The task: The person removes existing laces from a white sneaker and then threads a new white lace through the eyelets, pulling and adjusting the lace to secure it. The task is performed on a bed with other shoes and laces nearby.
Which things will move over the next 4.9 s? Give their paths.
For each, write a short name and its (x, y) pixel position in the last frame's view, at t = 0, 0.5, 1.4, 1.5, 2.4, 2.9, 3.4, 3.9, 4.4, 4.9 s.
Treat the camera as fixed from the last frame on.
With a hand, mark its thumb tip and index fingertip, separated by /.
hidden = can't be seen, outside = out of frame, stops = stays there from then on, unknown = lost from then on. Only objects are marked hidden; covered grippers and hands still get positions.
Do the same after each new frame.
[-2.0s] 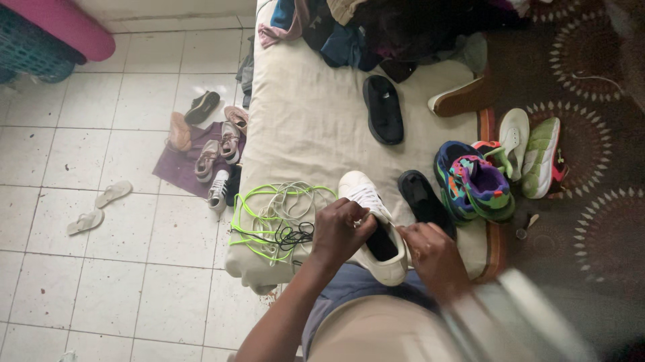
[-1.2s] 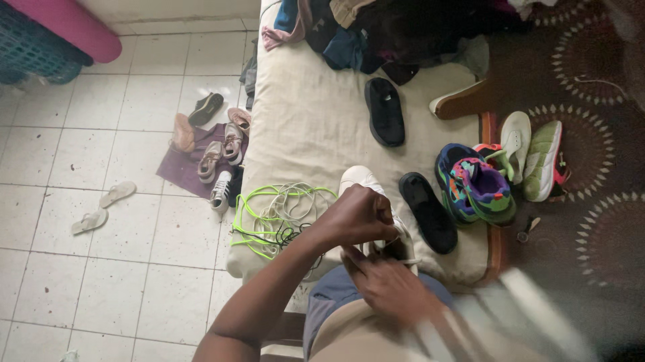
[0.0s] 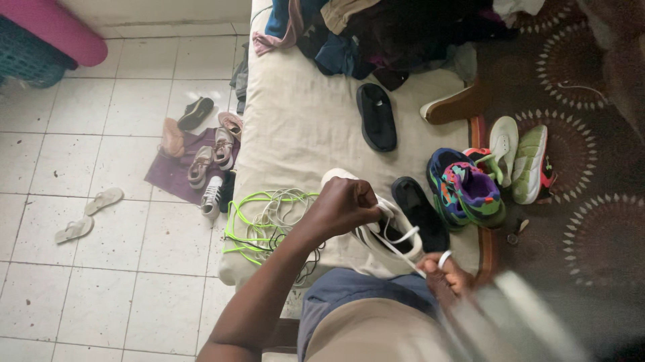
white sneaker with dark stripes: (377, 217) (384, 228) (385, 243) (386, 239) (383, 227) (251, 204) (201, 173) stops
white canvas sneaker: (503, 148) (503, 148) (503, 148) (503, 148) (503, 148) (503, 148) (503, 148) (503, 148) (503, 148) (497, 159)
left hand: (374, 212)/(367, 208) (389, 223)/(379, 216) (392, 242)/(384, 234) (392, 243)/(385, 233) (381, 233)/(376, 227) (233, 185)/(231, 182) (249, 185)/(247, 182) (312, 269)/(311, 253) (322, 307)/(316, 293) outside
right hand: (420, 271)/(419, 269) (437, 252)/(428, 247) (415, 256)/(418, 250) (406, 268)/(407, 260) (393, 280)/(385, 256) (431, 289)/(424, 273) (421, 292)/(420, 278) (446, 297)/(444, 294) (498, 216)/(495, 212) (488, 195)/(483, 187)

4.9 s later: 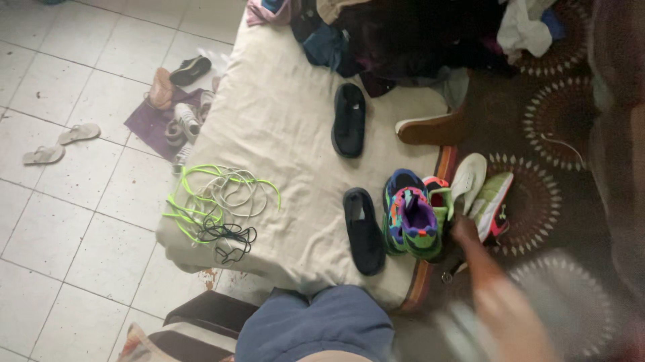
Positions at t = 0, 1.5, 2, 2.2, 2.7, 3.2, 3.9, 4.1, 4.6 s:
white canvas sneaker: (466, 185) (300, 195) stops
white shoelace: (232, 193) (205, 173) (156, 164) (128, 180) (157, 199) (240, 202) (292, 141) (318, 133) (318, 131)
left hand: (248, 334)/(244, 331) (203, 187)/(199, 191) (178, 175)/(182, 177) (163, 192)/(168, 189) (84, 192)/(84, 178) (27, 161)/(39, 153) (145, 113)/(142, 114) (231, 146)/(232, 150) (301, 188)/(299, 190)
right hand: (450, 219)/(450, 209) (300, 256)/(304, 241) (257, 226)/(261, 209) (178, 199)/(180, 166) (278, 223)/(279, 219) (453, 248)/(449, 252) (470, 166)/(466, 170) (402, 159)/(405, 158) (313, 201)/(313, 204)

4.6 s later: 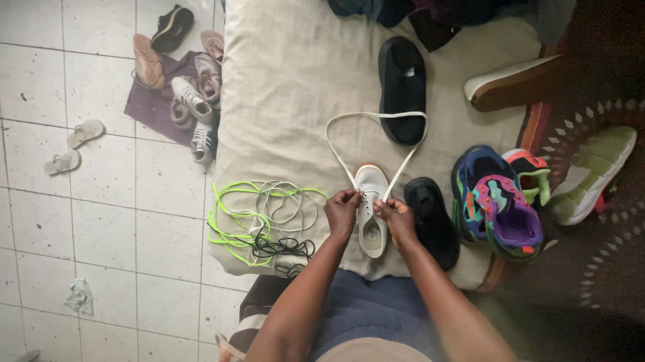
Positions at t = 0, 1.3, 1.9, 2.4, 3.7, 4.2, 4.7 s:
white shoelace: (376, 115) (381, 124) (379, 127) (377, 130) (379, 134) stops
left hand: (360, 193)/(357, 192) (356, 225)/(358, 202) (361, 226)/(363, 205) (359, 228)/(353, 197) (376, 220)/(371, 213) (371, 211)/(374, 206) (374, 214)/(370, 207)
right hand: (378, 202)/(378, 204) (374, 213)/(371, 211) (372, 216)/(374, 206) (369, 254)/(374, 256) (391, 210)/(390, 207) (385, 206)/(385, 205) (378, 205)/(382, 202)

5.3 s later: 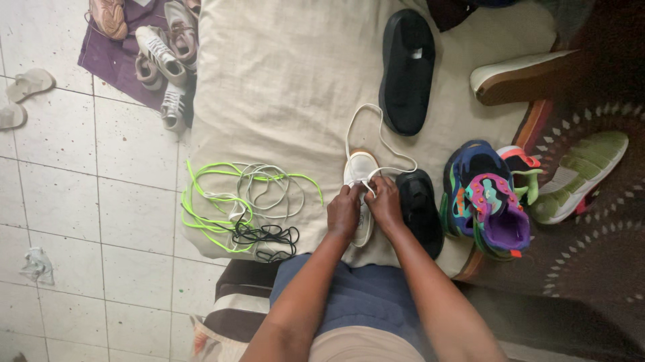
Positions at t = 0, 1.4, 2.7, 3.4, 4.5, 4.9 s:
white canvas sneaker: (362, 195) (370, 197) (368, 197) (371, 200) (371, 221) (371, 221)
white shoelace: (376, 108) (374, 202) (376, 244) (377, 265) (379, 209) (380, 209)
left hand: (357, 196)/(358, 187) (381, 291)/(379, 285) (360, 161)/(349, 160) (374, 220)/(368, 215) (341, 221)/(347, 219) (285, 244)/(296, 238)
right hand: (371, 192)/(371, 183) (376, 237)/(369, 234) (397, 325)/(394, 321) (393, 333)/(392, 326) (449, 304)/(446, 296) (491, 274)/(489, 266)

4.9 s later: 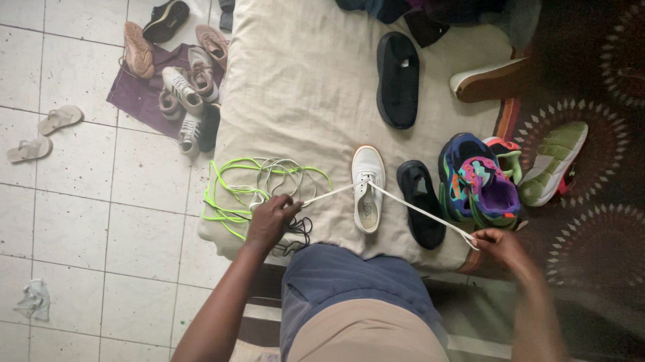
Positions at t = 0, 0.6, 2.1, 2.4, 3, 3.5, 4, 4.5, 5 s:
white canvas sneaker: (368, 188) (368, 188) (358, 184) (357, 183) (357, 182) (358, 181) (354, 184) (356, 184) (352, 188)
white shoelace: (370, 184) (358, 179) (346, 178) (344, 176) (345, 177) (347, 178) (353, 182) (352, 187) (341, 186)
left hand: (294, 210)/(303, 204) (229, 195)/(225, 193) (342, 174)/(340, 176) (343, 173)/(340, 175) (354, 190)/(345, 175) (351, 189)/(348, 179) (348, 186)/(340, 181) (351, 176)/(343, 177) (346, 179)/(345, 186)
right hand: (470, 239)/(467, 235) (435, 195)/(442, 187) (350, 194)/(353, 180) (351, 196)/(353, 182) (358, 191)/(353, 183) (354, 184)/(355, 184) (372, 229)/(376, 230) (361, 268)/(365, 263) (339, 273)/(344, 266)

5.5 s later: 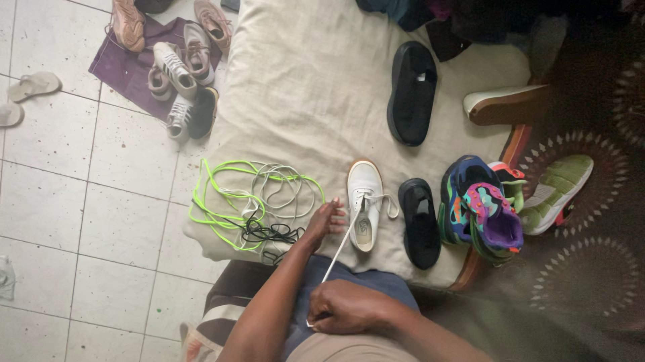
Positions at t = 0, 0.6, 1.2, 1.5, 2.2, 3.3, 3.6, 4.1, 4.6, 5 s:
white shoelace: (357, 213) (360, 196) (378, 212) (380, 226) (381, 240) (369, 210) (370, 211) (368, 213) (365, 206) (364, 203)
left hand: (337, 202)/(343, 208) (341, 236)/(339, 226) (381, 223)/(364, 208) (369, 210)/(363, 207) (353, 219)/(348, 202) (361, 227)/(366, 213) (362, 227)/(367, 212) (360, 224)/(358, 221) (355, 225)/(357, 220) (361, 219)/(358, 217)
right hand: (317, 328)/(312, 323) (367, 204)/(371, 191) (444, 245)/(444, 228) (488, 280)/(479, 258) (503, 259)/(498, 250) (370, 209)/(372, 215) (372, 210)/(374, 213) (368, 224)/(370, 212) (365, 224)/(376, 209) (364, 225)/(374, 207)

